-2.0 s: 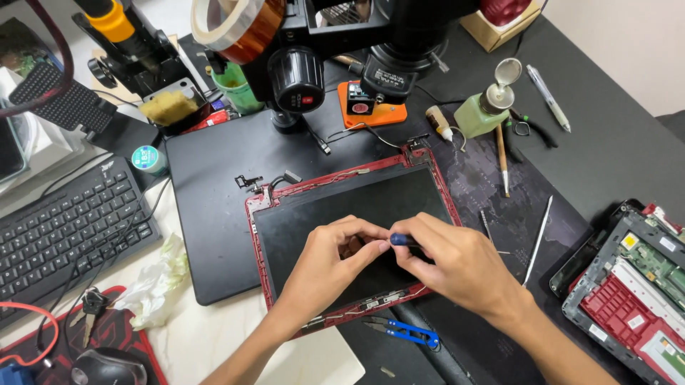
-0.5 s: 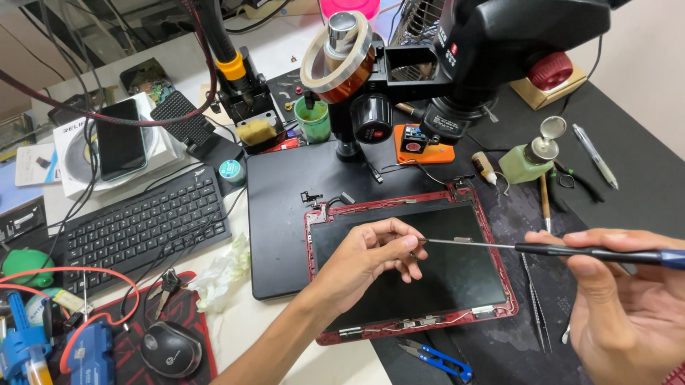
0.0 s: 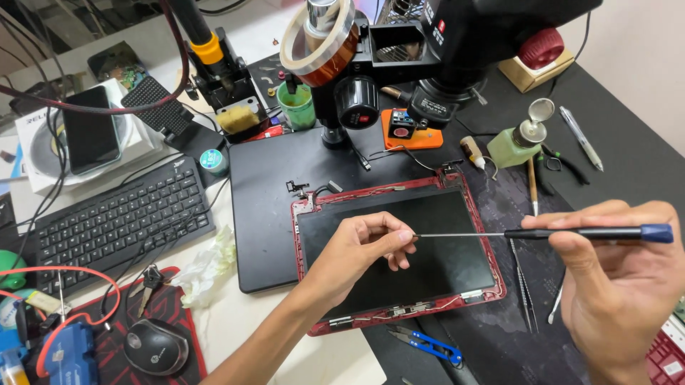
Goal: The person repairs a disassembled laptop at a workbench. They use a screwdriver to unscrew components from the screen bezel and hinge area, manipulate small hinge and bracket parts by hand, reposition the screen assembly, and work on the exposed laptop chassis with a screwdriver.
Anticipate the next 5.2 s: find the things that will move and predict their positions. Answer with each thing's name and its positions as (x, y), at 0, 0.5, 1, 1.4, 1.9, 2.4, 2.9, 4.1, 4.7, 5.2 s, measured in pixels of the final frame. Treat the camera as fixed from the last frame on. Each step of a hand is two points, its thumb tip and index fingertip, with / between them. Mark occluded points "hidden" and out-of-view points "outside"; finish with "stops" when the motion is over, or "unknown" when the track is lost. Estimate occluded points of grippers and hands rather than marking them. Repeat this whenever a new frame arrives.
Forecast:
black screwdriver with blue cap: (544, 234) (540, 146) (531, 142) (534, 142) (524, 153) (522, 161) (466, 248) (454, 238) stops
small clump of screws: hidden (406, 248) (406, 248) (406, 248) (406, 248) (406, 248) (407, 243) (449, 288) (448, 299) (445, 293)
left hand: (407, 234)/(411, 242) (425, 276)/(407, 206) (424, 280)/(406, 207) (425, 281)/(406, 207) (424, 284)/(404, 211) (420, 282)/(408, 219) (405, 253)/(403, 241) (444, 298)/(442, 276) (449, 309)/(436, 280) (451, 306)/(434, 274)
right hand: (564, 234)/(595, 240) (556, 140)/(608, 117) (539, 137)/(582, 111) (528, 140)/(589, 116) (537, 142)/(583, 129) (530, 152)/(570, 139) (446, 204)/(448, 187) (471, 289)/(472, 273) (467, 297)/(463, 282) (464, 297)/(460, 280)

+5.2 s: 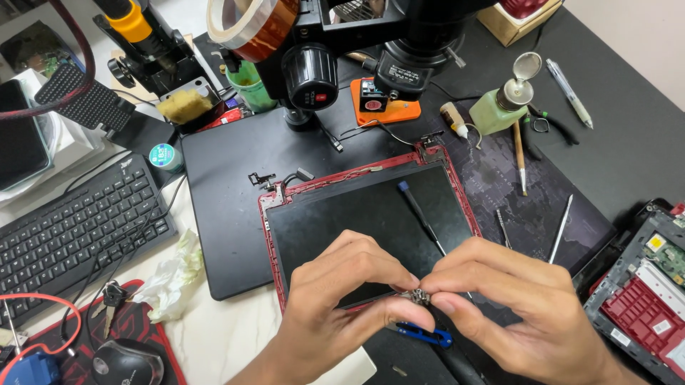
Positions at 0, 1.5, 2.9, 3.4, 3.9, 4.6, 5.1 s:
black screwdriver with blue cap: (427, 229) (427, 229) (427, 229) (427, 229) (427, 229) (449, 234) (524, 241)
small clump of screws: (421, 297) (427, 327) hidden hidden hidden hidden (370, 229)
left hand: (425, 318)/(404, 283) (431, 369)/(408, 316) (439, 333)/(427, 316) (411, 274)/(404, 256) (368, 223)/(371, 206) (401, 237)/(400, 231) (428, 234)/(423, 230)
right hand: (441, 301)/(436, 283) (444, 322)/(442, 300) (432, 330)/(459, 312) (444, 253)/(456, 246) (412, 236)/(409, 223) (424, 237)/(433, 201) (470, 221)/(465, 211)

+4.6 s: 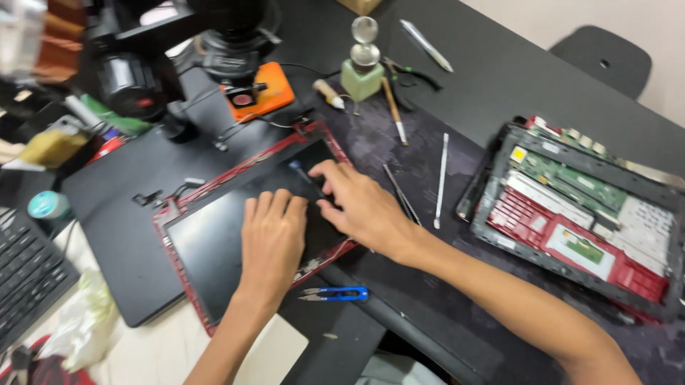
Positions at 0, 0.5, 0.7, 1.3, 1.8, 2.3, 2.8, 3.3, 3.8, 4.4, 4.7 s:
black screwdriver with blue cap: (319, 192) (369, 178) (390, 169) (418, 143) (404, 141) (398, 148) (348, 147) (145, 180) (21, 237) outside outside
left hand: (302, 211)/(301, 205) (325, 201)/(321, 199) (324, 200)/(322, 201) (306, 195)/(312, 194) (297, 194)/(305, 194) (299, 194)/(306, 196) (285, 205)/(271, 184) (183, 260)/(168, 248) (172, 268)/(154, 255) stops
right hand: (322, 205)/(319, 169) (346, 176)/(345, 169) (370, 153)/(355, 149) (413, 139)/(412, 119) (420, 136)/(423, 117) (410, 139)/(417, 122) (375, 138)/(416, 82) (204, 140)/(216, 97) (94, 201)/(69, 167) (67, 244)/(22, 205) (58, 220)/(38, 191)

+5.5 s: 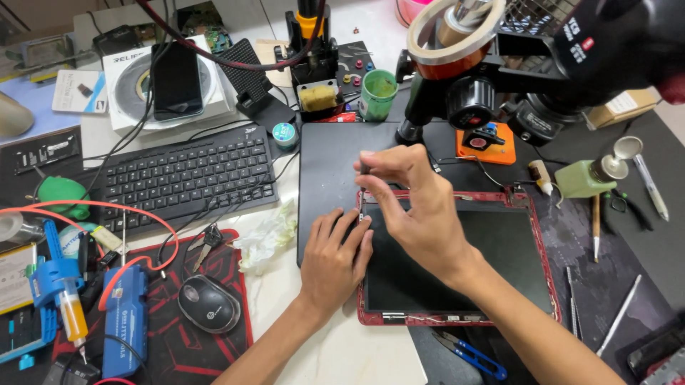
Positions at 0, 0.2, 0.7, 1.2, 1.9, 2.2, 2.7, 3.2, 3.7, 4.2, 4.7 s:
black screwdriver with blue cap: (363, 184) (407, 158) (529, 250) (534, 277) (558, 254) stops
small clump of screws: (484, 244) (484, 244) (484, 244) (508, 267) (551, 307) (552, 305) (559, 300) (561, 299) (563, 312) (553, 298) (476, 289)
left hand: (369, 236)/(366, 219) (369, 236)/(366, 219) (418, 245)/(415, 225) (479, 242)/(483, 231) (537, 297)/(554, 300) (542, 293)/(555, 300) (547, 295)/(547, 290) (553, 300)/(549, 302) (559, 311)/(551, 311) (558, 311)/(543, 296) (476, 301)/(466, 291)
right hand: (368, 179)/(376, 155) (408, 159)/(423, 132) (504, 214)/(507, 188) (511, 235)/(513, 202) (559, 326)/(577, 301) (569, 321)/(585, 301) (595, 321)/(609, 302) (561, 316)/(595, 293) (572, 321)/(596, 296) (562, 302)/(582, 284) (490, 305)/(498, 292)

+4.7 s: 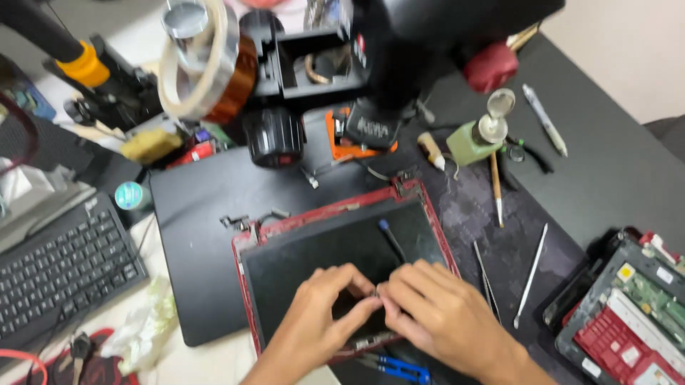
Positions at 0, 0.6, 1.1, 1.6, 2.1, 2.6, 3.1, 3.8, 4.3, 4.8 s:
black screwdriver with blue cap: (402, 257) (402, 257) (420, 271) (492, 248) (487, 257) (484, 258) (583, 198) (500, 154) (473, 149) (456, 156)
small clump of screws: (377, 292) hidden hidden hidden hidden hidden hidden (334, 261) stops
left hand: (376, 308)/(365, 298) (340, 270)/(341, 249) (367, 266)/(369, 262) (370, 259)/(361, 251) (360, 251)/(352, 245) (361, 254)/(351, 248) (410, 261)/(387, 210) (431, 281)/(425, 236) stops
right hand: (389, 310)/(391, 296) (399, 263)/(386, 247) (406, 235)/(404, 208) (507, 214)/(519, 183) (513, 230)/(530, 207) (510, 232)/(526, 211) (571, 178)/outside (491, 144)/(553, 106) (463, 146)/(518, 116) (483, 145)/(520, 127)

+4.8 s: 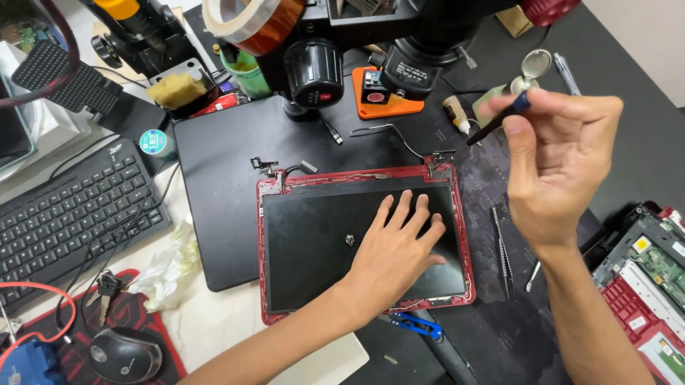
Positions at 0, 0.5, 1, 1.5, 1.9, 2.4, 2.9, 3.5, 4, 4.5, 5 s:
black screwdriver with blue cap: (482, 133) (485, 131) (485, 129) (488, 132) (553, 134) (483, 186) (454, 253) (480, 275) (477, 282) (470, 291) (475, 294)
small clump of screws: (349, 240) (349, 240) (349, 240) (349, 240) (349, 240) (349, 239) (396, 259) (419, 292) (423, 296) (421, 295) (426, 300)
left hand: (442, 262)/(438, 219) (442, 261)/(436, 218) (441, 260)/(437, 219) (439, 262)/(438, 218) (341, 252)/(345, 219) (346, 248)/(347, 237) (391, 276)/(388, 253) (423, 320)/(409, 285) (430, 329)/(409, 294) (418, 319)/(416, 292) (418, 315)/(409, 303)
right hand: (502, 128)/(540, 111) (501, 124)/(541, 109) (497, 119)/(539, 107) (490, 125)/(541, 111) (557, 123)/(624, 72) (472, 181)/(482, 124) (434, 262)/(413, 215) (442, 299)/(429, 282) (443, 294)/(432, 297) (442, 302)/(436, 310) (451, 303)/(440, 316)

